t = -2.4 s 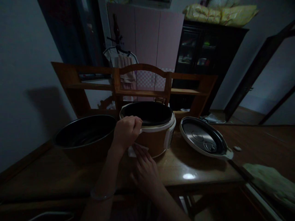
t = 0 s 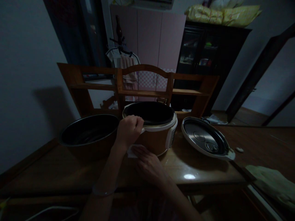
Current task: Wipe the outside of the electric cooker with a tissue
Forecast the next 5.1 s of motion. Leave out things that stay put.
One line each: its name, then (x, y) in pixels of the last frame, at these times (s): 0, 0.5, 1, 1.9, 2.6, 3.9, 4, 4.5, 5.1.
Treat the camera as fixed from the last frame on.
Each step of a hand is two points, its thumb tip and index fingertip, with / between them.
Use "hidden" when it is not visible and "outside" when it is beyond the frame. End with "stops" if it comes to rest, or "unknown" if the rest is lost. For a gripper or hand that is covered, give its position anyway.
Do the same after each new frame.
white tissue: (134, 151) (151, 146) (146, 145) (137, 148) (148, 150) (137, 148) (137, 148) (144, 150) (162, 151)
right hand: (136, 165)/(135, 161) (154, 159)/(146, 155) (149, 159)/(143, 153) (139, 159)/(135, 155) (151, 165)/(146, 161) (139, 157)/(133, 154) (139, 158)/(133, 154) (145, 164)/(140, 160) (165, 163)/(158, 153)

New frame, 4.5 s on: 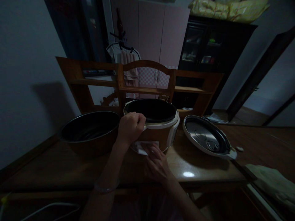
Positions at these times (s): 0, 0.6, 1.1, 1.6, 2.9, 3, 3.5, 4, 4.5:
white tissue: (146, 147) (164, 149) (157, 138) (146, 140) (164, 143) (167, 143) (169, 145) (171, 138) (169, 149)
right hand: (147, 161)/(141, 158) (166, 161)/(160, 151) (155, 153)/(154, 139) (146, 152)/(140, 146) (167, 156)/(159, 144) (169, 154)/(161, 143) (171, 155)/(164, 144) (168, 151)/(165, 138) (169, 162)/(163, 149)

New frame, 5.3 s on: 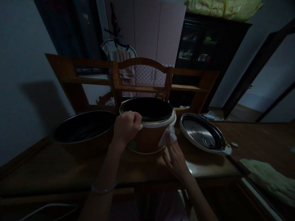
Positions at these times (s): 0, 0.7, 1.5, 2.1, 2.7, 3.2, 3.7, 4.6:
white tissue: (168, 136) (168, 142) (169, 150) (167, 137) (166, 142) (165, 148) (177, 142) (168, 140)
right hand: (164, 152)/(168, 136) (164, 159)/(166, 143) (169, 164)/(169, 150) (161, 154)/(163, 137) (162, 158)/(162, 142) (162, 164)/(160, 148) (168, 156)/(179, 141) (159, 155)/(168, 138)

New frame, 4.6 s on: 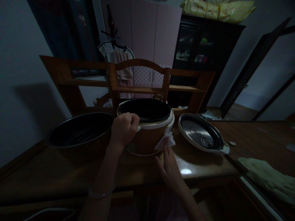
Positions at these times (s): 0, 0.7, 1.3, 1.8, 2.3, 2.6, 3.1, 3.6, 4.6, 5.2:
white tissue: (166, 141) (164, 149) (171, 146) (167, 135) (166, 138) (165, 142) (165, 145) (165, 147) (142, 142) (161, 140)
right hand: (157, 156)/(166, 139) (158, 165)/(166, 147) (164, 159)/(175, 144) (157, 151)/(170, 133) (155, 154)/(167, 136) (155, 158)/(167, 140) (156, 160)/(166, 143) (155, 163)/(166, 145) (138, 162)/(136, 142) (153, 157)/(159, 138)

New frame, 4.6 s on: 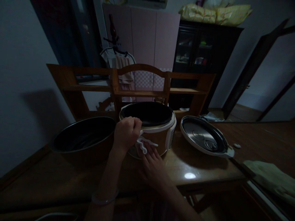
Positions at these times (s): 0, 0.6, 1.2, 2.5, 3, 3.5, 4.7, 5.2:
white tissue: (145, 145) (164, 144) (162, 135) (155, 134) (190, 126) (179, 118) (159, 134) (157, 144)
right hand: (141, 166)/(139, 146) (156, 161)/(161, 142) (152, 152)/(158, 133) (148, 157)/(149, 134) (178, 141)/(192, 124) (178, 124)/(176, 114) (145, 153)/(159, 132) (150, 163)/(159, 140)

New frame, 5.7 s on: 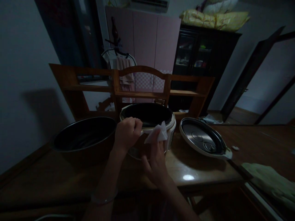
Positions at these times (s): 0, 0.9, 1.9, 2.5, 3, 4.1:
white tissue: (157, 133) (148, 138) (161, 144) (135, 150) (138, 157) (155, 160)
right hand: (145, 153)/(158, 131) (141, 165)/(141, 140) (158, 160)/(156, 143) (140, 166)/(136, 159) (140, 170)/(136, 167) (156, 169)/(147, 164)

